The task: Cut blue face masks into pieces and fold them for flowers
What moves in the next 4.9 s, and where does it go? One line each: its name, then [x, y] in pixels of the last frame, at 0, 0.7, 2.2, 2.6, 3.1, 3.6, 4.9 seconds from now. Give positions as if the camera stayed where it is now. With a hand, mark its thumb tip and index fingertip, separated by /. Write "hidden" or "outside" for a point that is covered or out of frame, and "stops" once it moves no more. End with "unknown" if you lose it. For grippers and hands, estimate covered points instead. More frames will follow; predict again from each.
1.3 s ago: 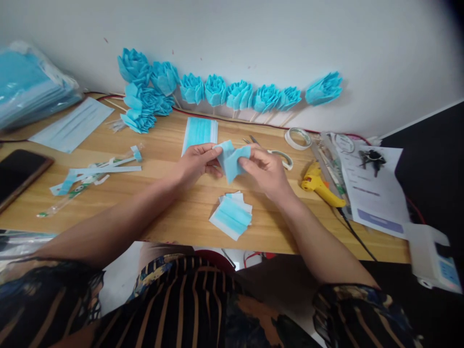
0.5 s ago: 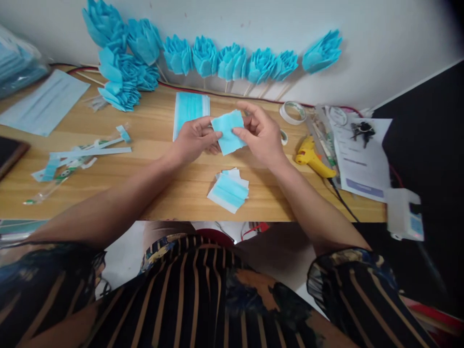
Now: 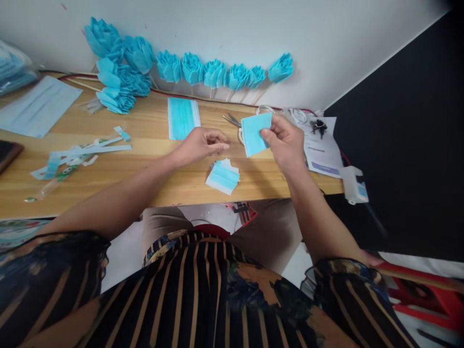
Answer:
small bunch of cut blue mask squares: [256, 134] [276, 154] [223, 137] stops
left hand: [230, 147]/[227, 145] [229, 158]/[226, 157] [223, 132]/[213, 144] stops
right hand: [256, 128]/[255, 118] [275, 149]/[272, 146] [284, 180]/[285, 178] [284, 178]/[285, 177] [283, 178]/[282, 176] [283, 178]/[279, 172] [286, 182]/[285, 182]

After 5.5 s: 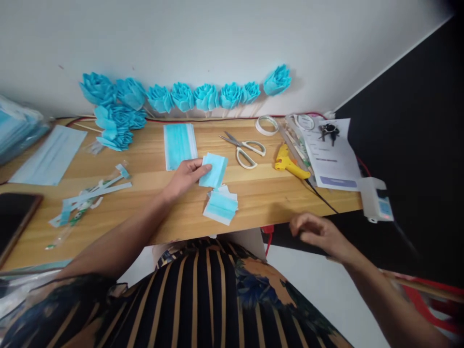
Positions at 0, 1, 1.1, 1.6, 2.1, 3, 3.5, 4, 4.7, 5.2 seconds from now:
white-handled scissors: [244, 148] [244, 148] [244, 148] [244, 148] [244, 148] [241, 149] [241, 145] [245, 141] stops
left hand: [216, 168]/[206, 177] [213, 164]/[207, 174] [212, 164]/[206, 175] [216, 170]/[214, 162] [225, 184]/[224, 185] [202, 224]/[195, 240] [145, 271]/[154, 275] [172, 196]/[177, 184] [176, 185]/[178, 190] [89, 176]/[85, 192]

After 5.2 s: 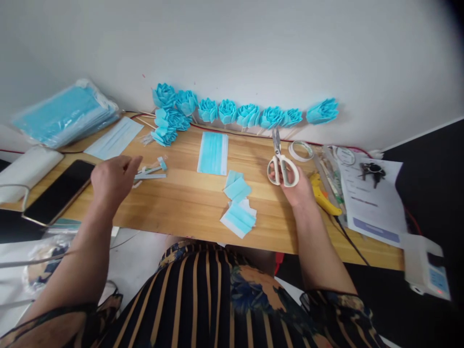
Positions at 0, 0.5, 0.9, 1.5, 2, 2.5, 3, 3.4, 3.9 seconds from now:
white-handled scissors: [280, 161] [282, 160] [280, 168] [286, 168] [286, 168] [286, 168] [282, 167] [280, 170] [253, 163]
left hand: [139, 161]/[132, 173] [140, 157]/[137, 162] [220, 163]/[219, 167] [267, 181]/[257, 179] [251, 175]/[240, 174] [248, 184]/[235, 189] [230, 154]/[223, 161] [202, 131]/[201, 146] [221, 144]/[219, 149]
right hand: [287, 159]/[277, 160] [295, 157]/[278, 159] [281, 169]/[281, 166] [262, 172]/[247, 171] [244, 170]/[235, 171] [242, 184]/[232, 173] [274, 168]/[274, 163] [279, 177]/[282, 166] [259, 171]/[255, 156]

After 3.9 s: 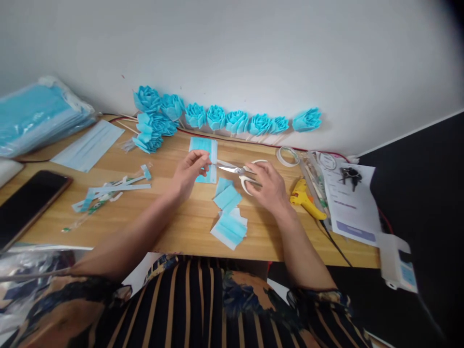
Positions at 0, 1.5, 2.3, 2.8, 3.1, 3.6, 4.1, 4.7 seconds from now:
white-handled scissors: [243, 172] [242, 175] [241, 172] [236, 175] [236, 175] [235, 177] stops
left hand: [209, 154]/[207, 157] [213, 162]/[213, 167] [213, 157]/[216, 164] [218, 164]/[215, 170] [213, 163]/[213, 164] [212, 170]/[211, 172] [215, 173]/[211, 174] [208, 175]/[211, 177]
right hand: [248, 179]/[244, 164] [248, 179]/[240, 168] [247, 178]/[241, 165] [243, 179]/[235, 165] [242, 178]/[235, 166] [244, 180]/[234, 170] stops

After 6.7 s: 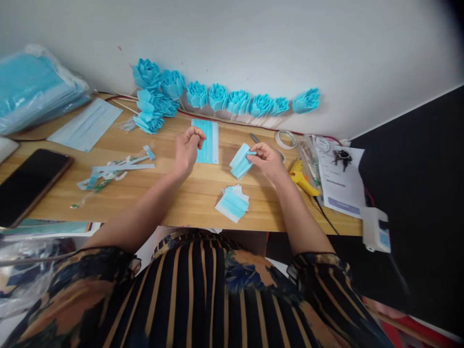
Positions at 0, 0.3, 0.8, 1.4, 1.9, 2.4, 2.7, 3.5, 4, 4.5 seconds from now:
small bunch of cut blue mask squares: [241, 160] [244, 163] [231, 157] [231, 157] [231, 163] [232, 165] [230, 159] [230, 155] [220, 151] [222, 154]
left hand: [198, 141]/[203, 140] [210, 143]/[213, 144] [226, 145]/[218, 151] [227, 149]/[223, 152] [228, 155]/[224, 163] [236, 161]/[229, 165] [233, 157]/[229, 160] [230, 152]/[227, 146] [219, 144]/[214, 150] [222, 146]/[217, 151]
right hand: [246, 158]/[248, 154] [247, 158]/[247, 149] [239, 157]/[237, 145] [235, 151]/[233, 138] [233, 154]/[229, 145] [233, 155]/[227, 148] [235, 150]/[236, 132] [229, 156]/[229, 139] [242, 160]/[236, 151] [240, 200]/[241, 201]

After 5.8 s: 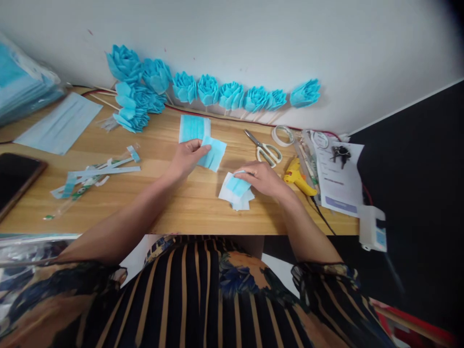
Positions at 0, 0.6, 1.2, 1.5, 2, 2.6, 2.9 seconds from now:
small bunch of cut blue mask squares: [212, 154] [216, 154] [219, 163] [219, 163] [219, 154] stops
single cut blue mask square: [236, 185] [222, 178] [220, 167] [219, 166] [220, 156] stops
left hand: [215, 146]/[207, 153] [216, 150]/[210, 157] [220, 154]/[209, 165] [222, 149]/[211, 164] [216, 148]/[212, 157] stops
right hand: [235, 174]/[231, 179] [218, 165]/[219, 168] [220, 154]/[216, 157] [221, 154]/[218, 156] [229, 143]/[224, 135] [222, 155]/[218, 137] [222, 155]/[220, 133]

